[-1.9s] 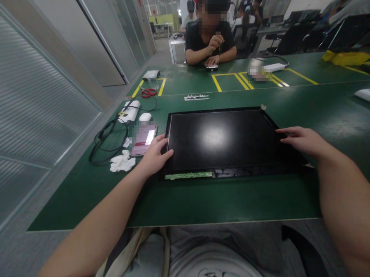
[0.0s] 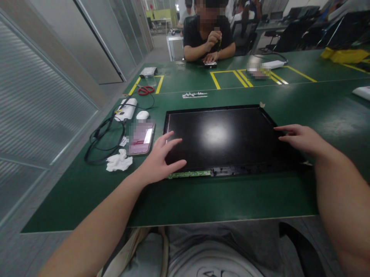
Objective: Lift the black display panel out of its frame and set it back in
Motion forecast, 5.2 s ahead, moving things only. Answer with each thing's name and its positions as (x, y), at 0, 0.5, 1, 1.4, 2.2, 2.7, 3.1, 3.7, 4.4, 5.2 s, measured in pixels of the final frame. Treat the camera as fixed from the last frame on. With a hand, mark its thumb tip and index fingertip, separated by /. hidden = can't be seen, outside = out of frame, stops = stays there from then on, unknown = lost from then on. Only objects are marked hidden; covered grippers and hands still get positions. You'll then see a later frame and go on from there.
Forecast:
left hand: (184, 163)/(182, 142) (188, 186)/(195, 158) (188, 184)/(195, 160) (180, 165)/(188, 161) (171, 167)/(182, 163) (170, 167)/(182, 163) (171, 166)/(183, 164) (172, 167)/(182, 162) (180, 187)/(187, 156) (180, 185)/(188, 157)

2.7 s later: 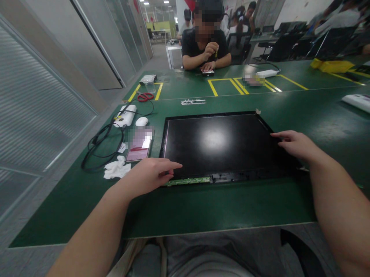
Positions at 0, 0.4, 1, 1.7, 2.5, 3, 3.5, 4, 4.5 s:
left hand: (169, 174)/(181, 170) (170, 173)/(182, 170) (171, 174)/(181, 169) (179, 194)/(186, 162) (180, 192)/(187, 164) (180, 172)/(177, 151) (167, 161)/(170, 148) (161, 159)/(169, 141) (164, 152)/(158, 137)

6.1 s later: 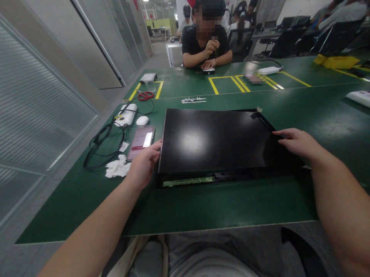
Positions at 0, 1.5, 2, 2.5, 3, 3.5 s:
black display panel: (219, 141) (239, 126) (292, 101) (323, 102) (322, 110) (313, 116)
left hand: (164, 153)/(174, 146) (170, 149)/(171, 144) (143, 131)/(168, 135) (160, 141)/(164, 136) (167, 143)/(163, 140) (159, 140)/(155, 134)
right hand: (278, 142)/(271, 135) (330, 116)/(309, 104) (359, 113)/(340, 97) (369, 119)/(364, 102) (353, 122)/(360, 123) (327, 132)/(337, 128)

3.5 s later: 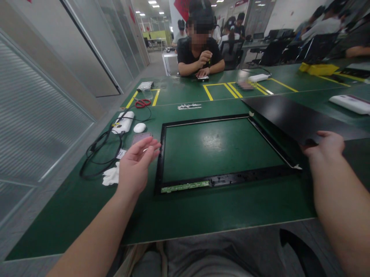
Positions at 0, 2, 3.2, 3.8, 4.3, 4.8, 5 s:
black display panel: (301, 119) hidden (198, 133) (205, 137) (208, 139) (210, 142) (210, 143)
left hand: (156, 146)/(152, 141) (166, 150)/(168, 150) (136, 147)/(140, 127) (144, 149)/(152, 130) (156, 156)/(163, 135) (159, 158)/(166, 136) (161, 158)/(167, 137)

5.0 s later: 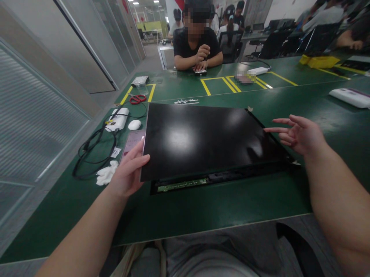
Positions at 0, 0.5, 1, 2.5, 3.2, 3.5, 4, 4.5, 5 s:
left hand: (154, 157)/(161, 134) (159, 158)/(165, 139) (160, 158)/(165, 138) (168, 157)/(167, 138) (170, 157)/(167, 139) (172, 159)/(170, 141) (173, 158)/(166, 137) (171, 157)/(165, 134) (169, 156)/(164, 134)
right hand: (285, 116)/(275, 122) (281, 119)/(275, 124) (277, 121)/(273, 125) (265, 134)/(265, 136) stops

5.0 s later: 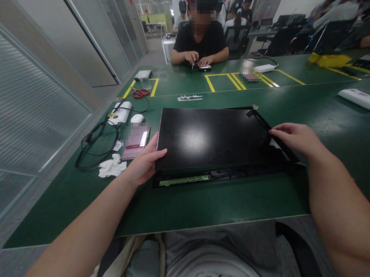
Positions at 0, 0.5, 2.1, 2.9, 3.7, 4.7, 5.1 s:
left hand: (171, 152)/(166, 129) (175, 153)/(169, 130) (171, 156)/(166, 141) (169, 156)/(167, 144) (174, 161)/(172, 141) (186, 191)/(192, 163) (186, 191)/(192, 163)

